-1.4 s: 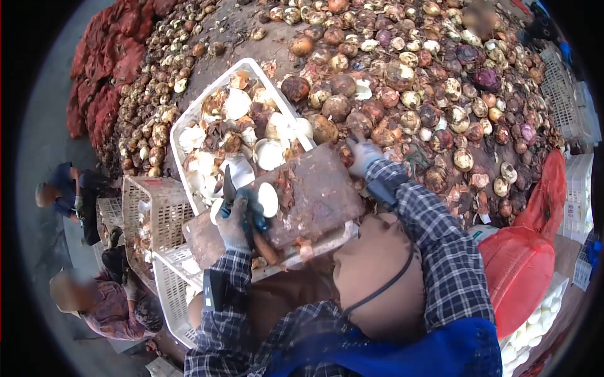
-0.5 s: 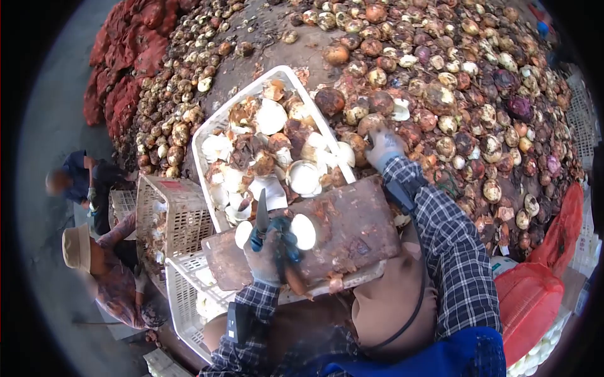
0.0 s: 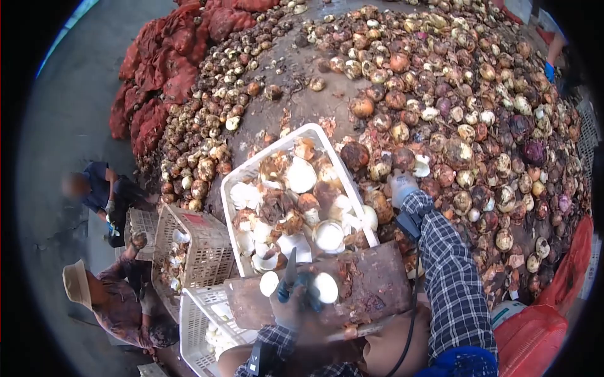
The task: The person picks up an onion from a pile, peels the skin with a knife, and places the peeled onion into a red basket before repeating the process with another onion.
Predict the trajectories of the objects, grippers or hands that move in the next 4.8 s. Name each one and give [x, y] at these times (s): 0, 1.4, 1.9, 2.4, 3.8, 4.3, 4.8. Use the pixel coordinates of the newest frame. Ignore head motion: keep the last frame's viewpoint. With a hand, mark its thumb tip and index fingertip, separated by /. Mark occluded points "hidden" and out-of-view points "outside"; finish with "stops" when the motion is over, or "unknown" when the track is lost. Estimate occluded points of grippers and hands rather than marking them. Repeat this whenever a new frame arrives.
wooden-handled knife: [288, 281] [322, 297] [316, 295] [322, 331] [333, 329] [347, 323] [343, 323]
large onion: [393, 186] [350, 296] [352, 285] [370, 281] [363, 287] [348, 294] [354, 288]
left hand: [303, 286]/[303, 276] [338, 305]/[334, 291] [332, 303]/[322, 284] [330, 340]/[316, 317] [333, 335]/[320, 319] [346, 337]/[326, 314] [336, 334]/[329, 322]
right hand: [394, 195]/[394, 180] [338, 313]/[344, 286] [343, 298]/[339, 284] [374, 282]/[366, 264] [353, 296]/[346, 275] [342, 301]/[348, 279] [345, 296]/[350, 276]

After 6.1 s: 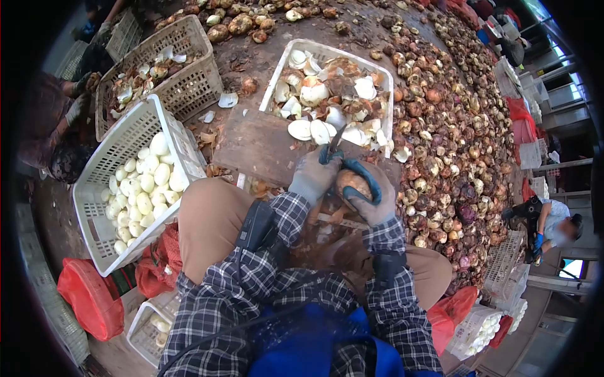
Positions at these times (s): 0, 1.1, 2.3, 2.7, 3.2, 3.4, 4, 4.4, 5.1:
wooden-handled knife: [331, 148] [372, 208] [355, 202] [351, 191] [352, 188] [347, 182] [401, 142] [417, 196] [404, 198]
large onion: [353, 185] [381, 198] [381, 194] [388, 188] [400, 187] [416, 185] [427, 175] [446, 178] [448, 179]
left hand: [337, 162]/[329, 159] [356, 230]/[355, 206] [349, 207]/[342, 198] [349, 205]/[340, 192] [347, 203]/[339, 190] [348, 192]/[341, 185] [408, 171]/[402, 153] [402, 209]/[415, 178] [386, 210]/[400, 185]
right hand: [357, 188]/[366, 161] [403, 190]/[393, 180] [399, 186]/[406, 172] [376, 201]/[403, 177] [390, 190]/[412, 181] [430, 186]/[419, 177] [444, 202]/[435, 166] [451, 199]/[454, 164] [464, 209]/[452, 178]

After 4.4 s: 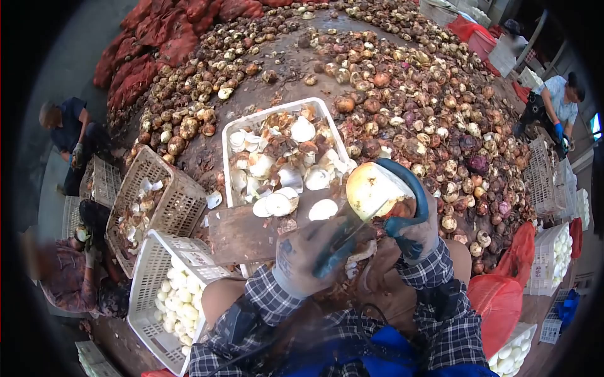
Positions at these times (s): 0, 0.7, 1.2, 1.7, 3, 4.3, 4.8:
wooden-handled knife: [354, 231] [354, 232] [357, 223] [355, 219] [353, 216] [346, 221] [351, 217]
large onion: [378, 192] [394, 182] [385, 183] [375, 189] [378, 185] [371, 188] [374, 188]
left hand: [344, 250]/[342, 216] [340, 252]/[342, 223] [339, 242]/[339, 209] [330, 242]/[333, 201] [334, 249]/[334, 205] [327, 244]/[326, 208] [328, 241]/[329, 205]
right hand: [385, 217]/[389, 165] [422, 206]/[404, 173] [418, 193]/[395, 177] [410, 190]/[381, 176] [400, 212]/[392, 173] [403, 197]/[384, 182] [398, 198]/[382, 182]

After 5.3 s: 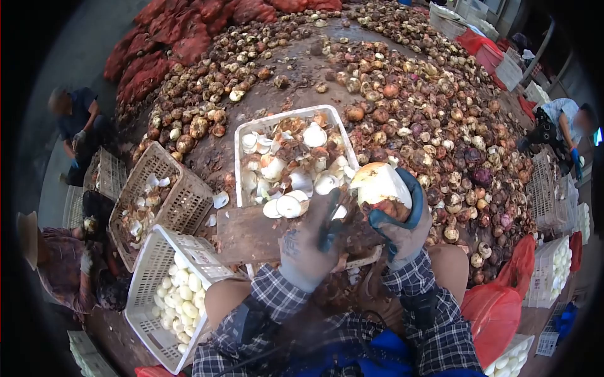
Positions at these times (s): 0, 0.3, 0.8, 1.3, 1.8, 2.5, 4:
wooden-handled knife: [330, 217] [317, 216] [316, 215] [296, 208] [294, 195] [340, 220] [278, 197]
large onion: [381, 190] [369, 204] [386, 195] [331, 207] [360, 224] [376, 202] [357, 229]
left hand: [336, 232]/[329, 192] [324, 231]/[320, 201] [321, 219]/[330, 210] [304, 207]/[310, 191] [316, 203]/[311, 197] [325, 249]/[326, 210] [307, 209]/[296, 200]
right hand: [372, 213]/[400, 175] [366, 223]/[381, 183] [409, 202]/[392, 182] [347, 242]/[352, 188] [375, 232]/[358, 197] [358, 225]/[388, 171] [385, 223]/[352, 203]

